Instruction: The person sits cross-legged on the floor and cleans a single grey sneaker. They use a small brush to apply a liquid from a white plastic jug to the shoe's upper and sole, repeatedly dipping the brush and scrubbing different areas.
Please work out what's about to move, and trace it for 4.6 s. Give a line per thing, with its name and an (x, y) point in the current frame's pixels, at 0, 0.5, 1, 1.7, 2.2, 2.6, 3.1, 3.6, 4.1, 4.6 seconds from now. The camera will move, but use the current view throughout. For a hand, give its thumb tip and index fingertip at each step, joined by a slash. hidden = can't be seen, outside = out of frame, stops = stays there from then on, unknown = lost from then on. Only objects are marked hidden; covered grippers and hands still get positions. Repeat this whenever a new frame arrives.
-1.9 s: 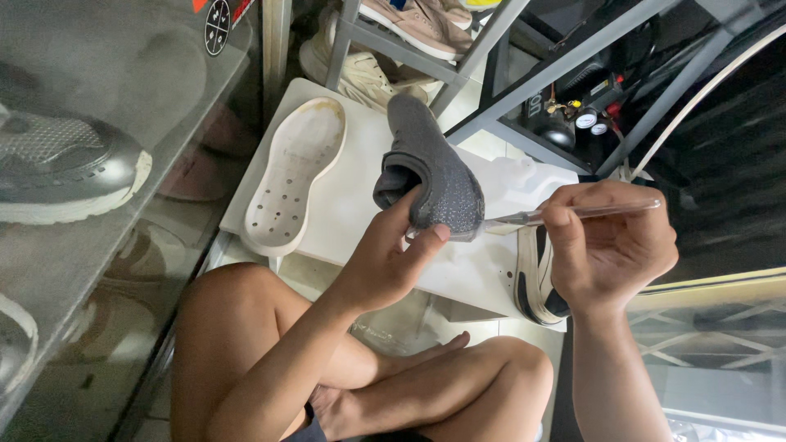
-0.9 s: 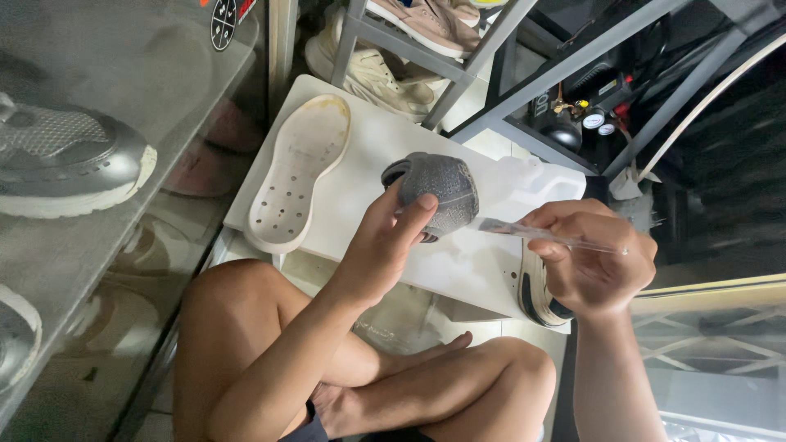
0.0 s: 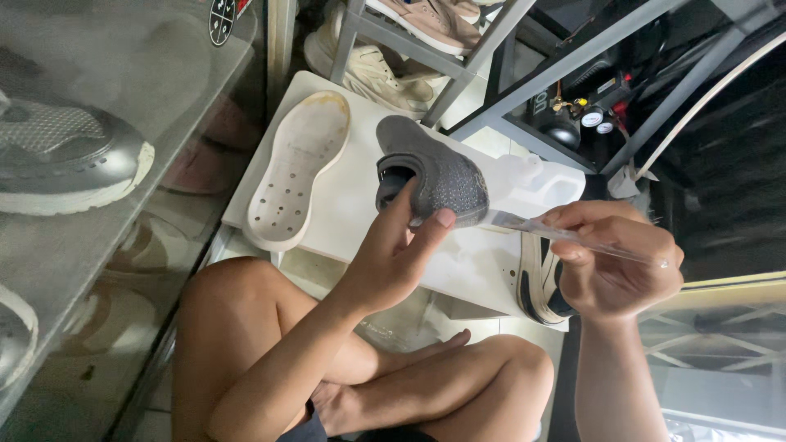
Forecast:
grey knit sneaker without sole: (435, 176) (434, 168) (442, 155) (449, 191) (449, 191) (446, 176) (448, 164) (459, 159) (465, 156) (463, 166)
small clear-handled brush: (574, 238) (584, 238) (594, 229) (605, 218) (577, 228) (592, 228) (608, 227) (617, 229) (614, 220) (624, 210)
left hand: (448, 215)/(463, 191) (455, 227)/(467, 208) (458, 243)/(470, 218) (444, 227)/(467, 196) (447, 224)/(469, 195) (454, 235)/(474, 209) (457, 248)/(471, 228) (454, 266)/(471, 237) (449, 271)/(462, 250) (452, 263)/(468, 248)
right hand: (564, 251)/(590, 240) (573, 251)/(606, 239) (584, 240)/(623, 225) (627, 233)/(649, 216) (583, 236)/(607, 229) (599, 237)/(626, 230) (618, 239)/(644, 225) (630, 239)/(653, 224) (631, 226)/(646, 212) (641, 217)/(665, 215)

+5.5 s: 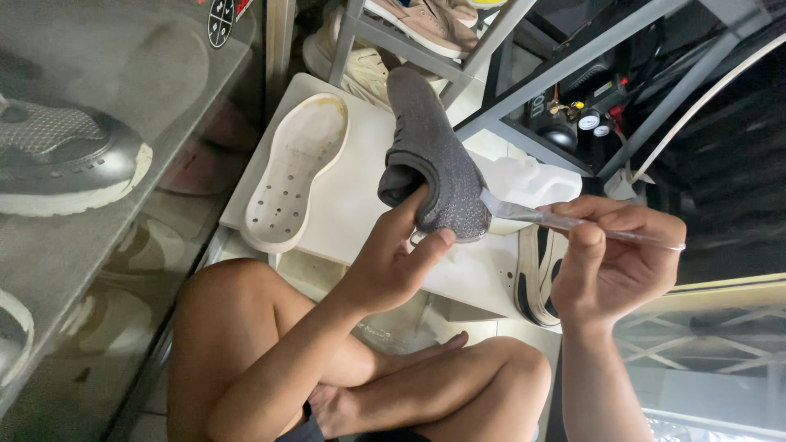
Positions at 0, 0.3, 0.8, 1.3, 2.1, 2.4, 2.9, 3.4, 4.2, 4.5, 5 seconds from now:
grey knit sneaker without sole: (435, 160) (429, 159) (424, 161) (426, 171) (426, 177) (429, 170) (428, 162) (432, 154) (463, 166) (450, 157) (412, 147)
small clear-handled brush: (580, 226) (574, 233) (561, 238) (551, 232) (542, 210) (543, 207) (550, 231) (566, 251) (592, 216) (600, 153) (593, 148)
left hand: (450, 233)/(467, 197) (447, 224)/(462, 189) (434, 212)/(447, 175) (422, 205)/(437, 178) (412, 200)/(427, 163) (410, 206)/(424, 169) (420, 215)/(432, 178) (438, 230)/(455, 188) (432, 279)/(438, 269) (421, 262)/(441, 235) (409, 222)/(399, 145)
right hand: (590, 232)/(615, 232) (582, 239)/(608, 240) (563, 247)/(591, 243) (559, 242)/(582, 240) (542, 217)/(554, 216) (544, 213)/(553, 211) (544, 236)/(561, 236) (569, 258)/(589, 257) (608, 213)/(615, 213) (607, 155)/(622, 157) (600, 150)/(634, 131)

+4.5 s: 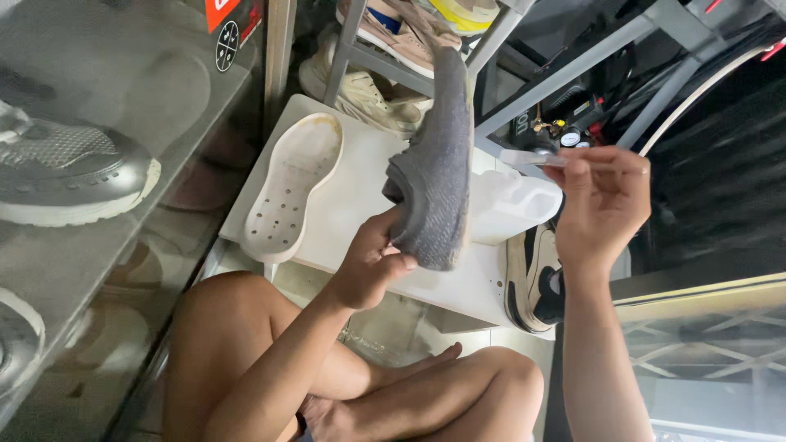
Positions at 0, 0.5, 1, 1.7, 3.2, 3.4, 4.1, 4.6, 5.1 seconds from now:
grey knit sneaker without sole: (437, 169) (403, 160) (404, 164) (412, 201) (418, 236) (416, 241) (416, 245) (417, 251) (423, 266)
small clear-handled brush: (571, 163) (567, 160) (554, 157) (536, 162) (538, 173) (558, 174) (566, 199) (540, 196) (515, 208)
left hand: (413, 266)/(431, 241) (402, 227)/(391, 159) (405, 204)/(400, 178) (398, 197)/(393, 196) (412, 211)/(412, 182) (411, 210)/(414, 184) (409, 214)/(414, 191) (413, 217)/(418, 195) (425, 225)/(430, 205)
right hand: (577, 165)/(590, 167) (573, 163)/(602, 145) (576, 145)/(577, 142) (548, 152)/(536, 157) (553, 173)/(555, 158) (570, 171)/(575, 165) (583, 210)/(578, 208) (562, 216)/(548, 219) (536, 217)/(523, 227)

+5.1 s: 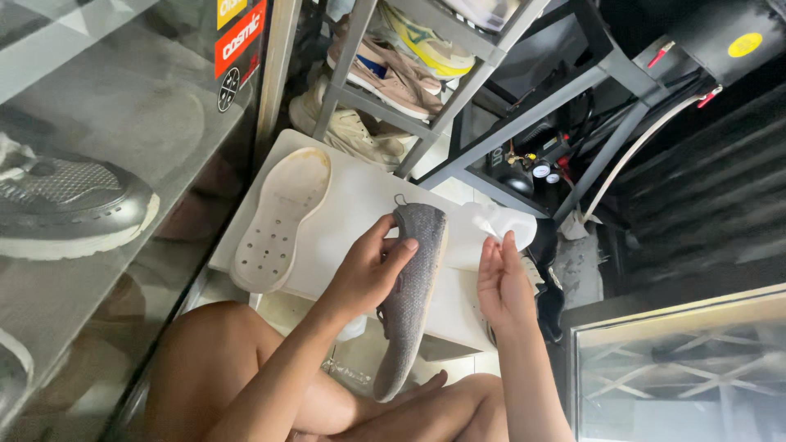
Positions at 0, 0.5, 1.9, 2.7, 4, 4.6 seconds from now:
grey knit sneaker without sole: (411, 291) (415, 301) (417, 285) (425, 287) (440, 277) (426, 282)
small clear-handled brush: (494, 235) (471, 258) (495, 268) (512, 276) (555, 257) (545, 277)
left hand: (413, 252)/(416, 233) (422, 257)/(426, 241) (422, 255)/(426, 232) (431, 263)/(433, 236) (445, 289)/(442, 257) (430, 266)/(436, 244)
right hand: (514, 242)/(502, 252) (492, 260)/(487, 252) (504, 269)/(509, 261) (518, 273)/(525, 272) (562, 241)/(575, 261) (560, 284)/(571, 273)

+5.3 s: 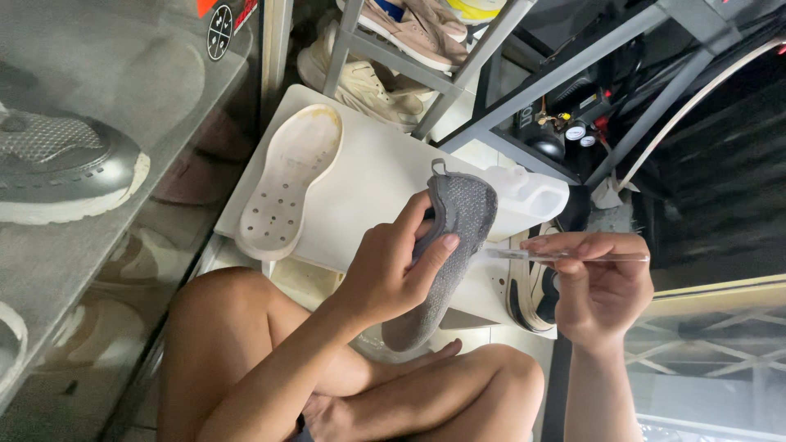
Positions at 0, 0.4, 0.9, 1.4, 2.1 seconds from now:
grey knit sneaker without sole: (447, 252) (455, 241) (467, 241) (473, 234) (473, 234)
small clear-handled brush: (560, 257) (567, 260) (595, 257) (615, 259) (620, 243)
left hand: (453, 245)/(450, 221) (453, 251)/(446, 224) (462, 264)/(457, 224) (467, 272)/(465, 229) (466, 274)/(465, 236)
right hand: (567, 265)/(586, 262) (574, 267)/(596, 265) (602, 265)/(628, 262) (620, 262)/(646, 264) (628, 244)/(654, 249)

